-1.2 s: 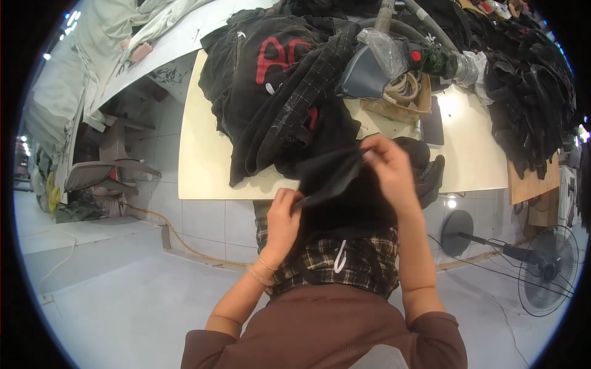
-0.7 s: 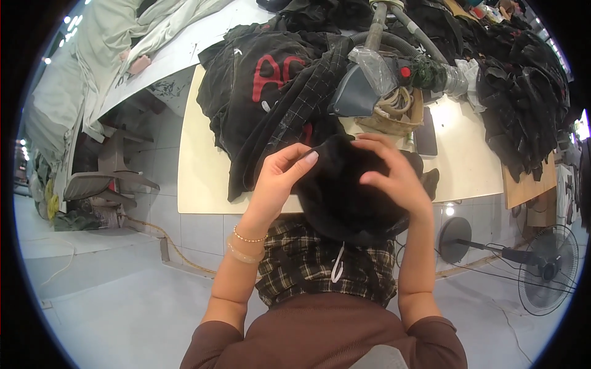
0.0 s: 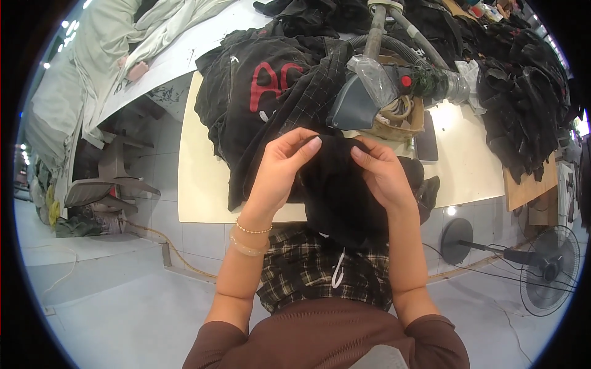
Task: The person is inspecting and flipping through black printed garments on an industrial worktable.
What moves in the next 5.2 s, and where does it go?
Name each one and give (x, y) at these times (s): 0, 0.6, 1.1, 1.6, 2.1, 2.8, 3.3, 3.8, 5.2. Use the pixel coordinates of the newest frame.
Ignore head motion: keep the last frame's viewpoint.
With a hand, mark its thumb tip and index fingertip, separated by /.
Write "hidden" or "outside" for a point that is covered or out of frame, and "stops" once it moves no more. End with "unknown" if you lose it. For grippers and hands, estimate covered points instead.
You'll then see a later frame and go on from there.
left hand: (319, 145)/(324, 142) (324, 151)/(318, 140) (329, 142)/(321, 141) (324, 140)/(317, 137) (325, 136)/(319, 134) (336, 175)/(323, 157) (334, 179)/(332, 163) (331, 148)/(322, 145) (332, 137)/(325, 138)
right hand: (352, 151)/(339, 144) (361, 145)/(349, 140) (367, 147)/(353, 139) (371, 148)/(356, 137) (375, 151)/(358, 138) (366, 169)/(358, 163) (356, 175)/(355, 163) (340, 149)/(339, 152) (352, 148)/(340, 142)

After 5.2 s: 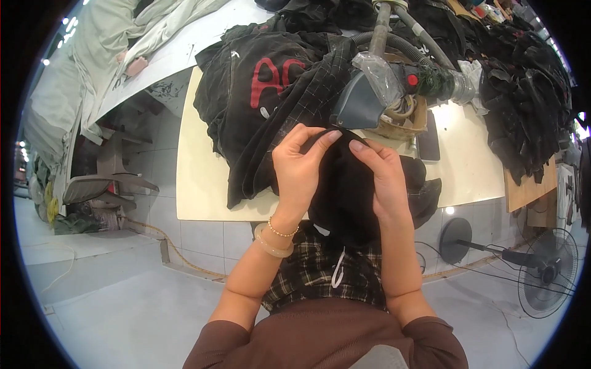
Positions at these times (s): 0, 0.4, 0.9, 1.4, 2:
black garment: (346, 189) (345, 187) (348, 187) (351, 197) (351, 202)
left hand: (335, 135)/(327, 135) (328, 136)/(320, 139) (333, 132)/(319, 134) (339, 174)/(329, 150) (338, 160)/(324, 180)
right hand: (354, 146)/(343, 140) (362, 142)/(352, 131) (364, 155)/(354, 147) (364, 163)/(367, 156) (352, 168)/(356, 165)

